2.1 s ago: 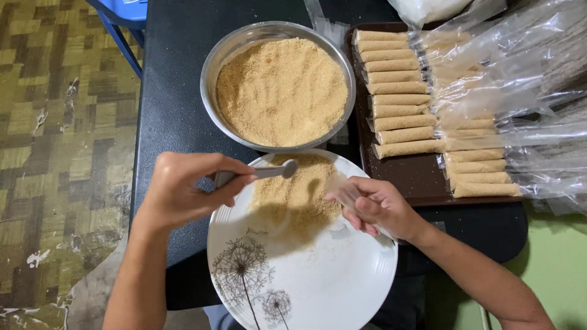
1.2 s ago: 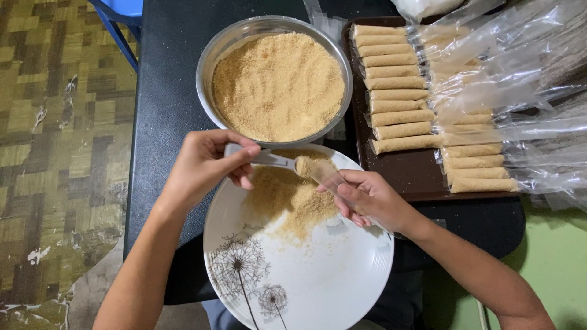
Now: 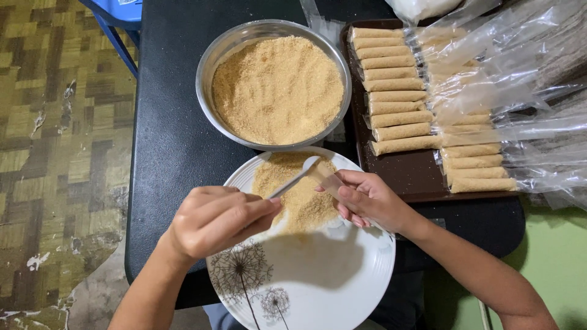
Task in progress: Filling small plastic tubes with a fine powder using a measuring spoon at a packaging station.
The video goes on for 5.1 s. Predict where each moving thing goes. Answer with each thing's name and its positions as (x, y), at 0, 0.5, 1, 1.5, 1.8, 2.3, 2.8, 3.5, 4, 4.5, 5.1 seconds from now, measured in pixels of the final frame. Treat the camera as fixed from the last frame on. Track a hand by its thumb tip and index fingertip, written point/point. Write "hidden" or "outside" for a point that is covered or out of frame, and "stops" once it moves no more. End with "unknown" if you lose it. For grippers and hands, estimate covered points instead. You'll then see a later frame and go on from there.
gray measuring spoon: (283, 189) (287, 199) (278, 175) (294, 180) (283, 163) (300, 196) (312, 203) (292, 188) (267, 180) (271, 189) (270, 203)
clear plastic tube: (348, 195) (348, 196) (366, 195) (364, 193) (361, 193) (362, 191) (362, 191) (361, 192) (358, 192) stops
left hand: (276, 207)/(284, 207) (282, 225)/(280, 217) (265, 184)/(271, 179) (288, 195)/(293, 190) (276, 176)/(284, 170) (293, 206)/(299, 204) (309, 214)/(313, 212) (285, 198)/(289, 192) (259, 186)/(262, 183) (258, 194)/(262, 190) (263, 209)/(269, 207)
right hand: (341, 187)/(325, 192) (341, 192)/(317, 189) (367, 186)/(338, 185) (364, 181)/(334, 183) (362, 181)/(335, 184) (362, 178)/(336, 181) (362, 179)/(335, 181) (358, 181)/(333, 181) (356, 179)/(330, 184) stops

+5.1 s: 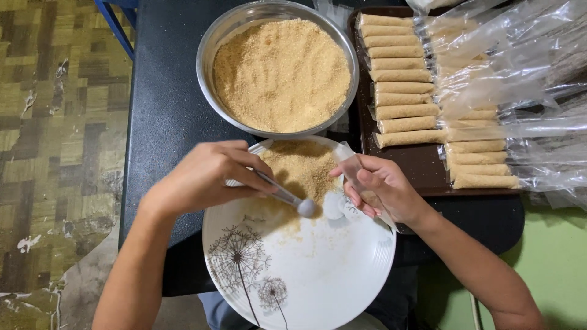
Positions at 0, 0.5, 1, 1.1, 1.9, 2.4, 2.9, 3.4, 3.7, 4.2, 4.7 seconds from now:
gray measuring spoon: (274, 190) (259, 183) (254, 174) (255, 172) (255, 166) (260, 165) (260, 146) (281, 165) (285, 175) (292, 185) (296, 191)
clear plastic tube: (363, 184) (365, 183) (364, 183) (364, 184) (363, 187) (360, 188) (353, 187) stops
left hand: (266, 196)/(274, 194) (247, 182)/(260, 180) (243, 179)/(252, 181) (244, 176)/(249, 176) (246, 173)/(253, 158) (252, 165)/(256, 163) (245, 140)/(246, 133) (268, 173)/(275, 172) (271, 186)/(284, 186) (287, 205)/(288, 196) (287, 218)/(298, 203)
right hand: (362, 169)/(335, 174) (363, 169)/(338, 173) (362, 169)/(337, 174) (362, 169)/(337, 174) (357, 169)/(333, 175) (353, 172)/(332, 176) (345, 179)/(327, 178) (343, 179)/(326, 182) (343, 180)/(328, 182) (342, 182)/(319, 177) (343, 183)/(319, 176)

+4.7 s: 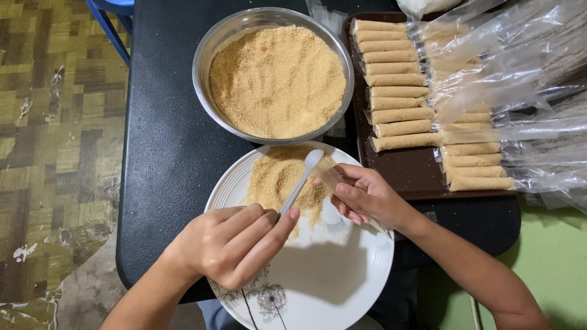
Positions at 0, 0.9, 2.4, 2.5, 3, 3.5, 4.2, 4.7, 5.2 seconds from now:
gray measuring spoon: (292, 198) (237, 178) (268, 162) (271, 166) (279, 172) (290, 184) (294, 194) (253, 171) (235, 199)
clear plastic tube: (346, 191) (353, 196) (348, 192) (347, 192) (346, 190) (347, 190) (349, 191) (361, 201) (355, 195)
left hand: (283, 226)/(294, 210) (234, 173)/(232, 173) (255, 165)/(258, 156) (259, 170)/(260, 162) (264, 184)/(268, 180) (280, 204)/(290, 202) (283, 222)/(289, 209) (245, 174)/(241, 169) (243, 180)/(231, 194)
right hand: (339, 188)/(315, 181) (349, 192)/(329, 188) (340, 189)/(323, 185) (340, 188)/(323, 183) (338, 187)/(327, 190) (340, 187)/(328, 188) (340, 191)/(317, 180) (354, 199)/(336, 188) (347, 192)/(333, 186)

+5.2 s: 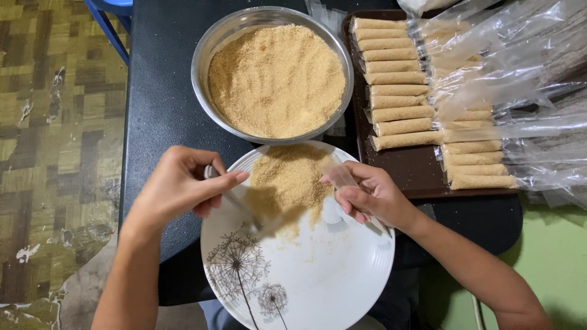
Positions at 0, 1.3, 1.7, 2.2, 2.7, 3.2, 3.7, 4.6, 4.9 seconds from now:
gray measuring spoon: (232, 197) (258, 156) (269, 169) (275, 176) (284, 185) (285, 192) (247, 162) (232, 178) (253, 174)
left hand: (240, 178)/(229, 192) (247, 149)/(245, 149) (257, 168)/(254, 165) (265, 188)/(262, 189) (278, 213)/(276, 203) (282, 217)/(280, 209) (234, 157)/(232, 157) (237, 166)/(224, 169) (258, 164)/(246, 166)
right hand: (344, 189)/(331, 184) (338, 190)/(322, 183) (334, 189)/(318, 182) (334, 189)/(323, 187) (336, 192)/(317, 181) (335, 193)/(315, 180) (353, 199)/(343, 197) (350, 192)/(330, 182) (349, 192)/(330, 182)

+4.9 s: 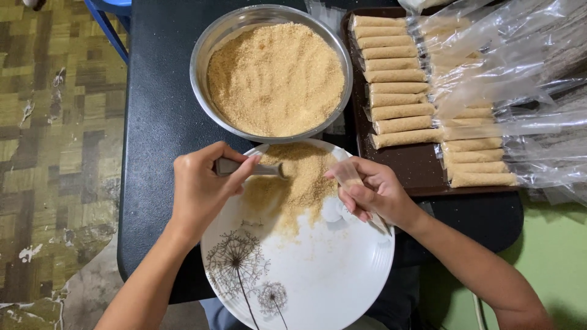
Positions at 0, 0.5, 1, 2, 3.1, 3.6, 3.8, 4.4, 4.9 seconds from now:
gray measuring spoon: (254, 170) (271, 168) (259, 155) (281, 177) (274, 173) (267, 166) (278, 196) (269, 173) (273, 168)
clear plastic tube: (356, 189) (357, 189) (348, 191) (344, 188) (349, 187) (368, 193) (368, 193) (366, 192) (362, 192)
left hand: (259, 160)/(247, 161) (267, 172)/(265, 159) (250, 161)/(246, 146) (274, 193)/(276, 189) (264, 191)/(242, 211) (260, 176)/(259, 154) (272, 199)/(272, 190) (265, 181)/(267, 165) (261, 174)/(264, 159)
right hand: (350, 187)/(330, 177) (352, 187)/(333, 175) (338, 190)/(320, 182) (335, 189)/(321, 184) (345, 193)/(322, 179) (367, 192)/(341, 182) (366, 188)/(340, 180) (364, 188)/(339, 178) (358, 191)/(336, 179)

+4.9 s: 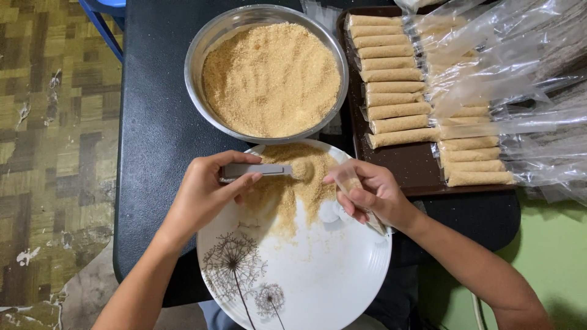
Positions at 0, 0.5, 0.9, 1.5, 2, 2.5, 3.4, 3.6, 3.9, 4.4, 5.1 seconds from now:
gray measuring spoon: (266, 171) (256, 161) (263, 171) (274, 178) (277, 184) (279, 184) (275, 189) (284, 215) (286, 197) (271, 178) (264, 170)
clear plastic tube: (355, 194) (343, 191) (341, 189) (340, 189) (340, 189) (340, 189) (366, 186) (365, 184) (364, 183) (361, 185) (341, 190)
left hand: (254, 177)/(257, 162) (251, 172)/(247, 151) (259, 179)/(256, 166) (268, 187)/(269, 185) (266, 203)/(264, 189) (266, 209)/(268, 194) (269, 195)/(274, 180) (284, 213)/(283, 208) (284, 196)/(281, 193) (267, 186)/(271, 169) (261, 178)/(259, 166)
right hand: (351, 193)/(329, 181) (331, 193)/(316, 185) (329, 192)/(314, 185) (328, 191)/(321, 193) (329, 194)/(311, 183) (328, 194)/(311, 183) (359, 191)/(340, 178) (358, 187)/(340, 174) (356, 187)/(338, 174) (351, 189)/(333, 175) (330, 197)/(315, 184)

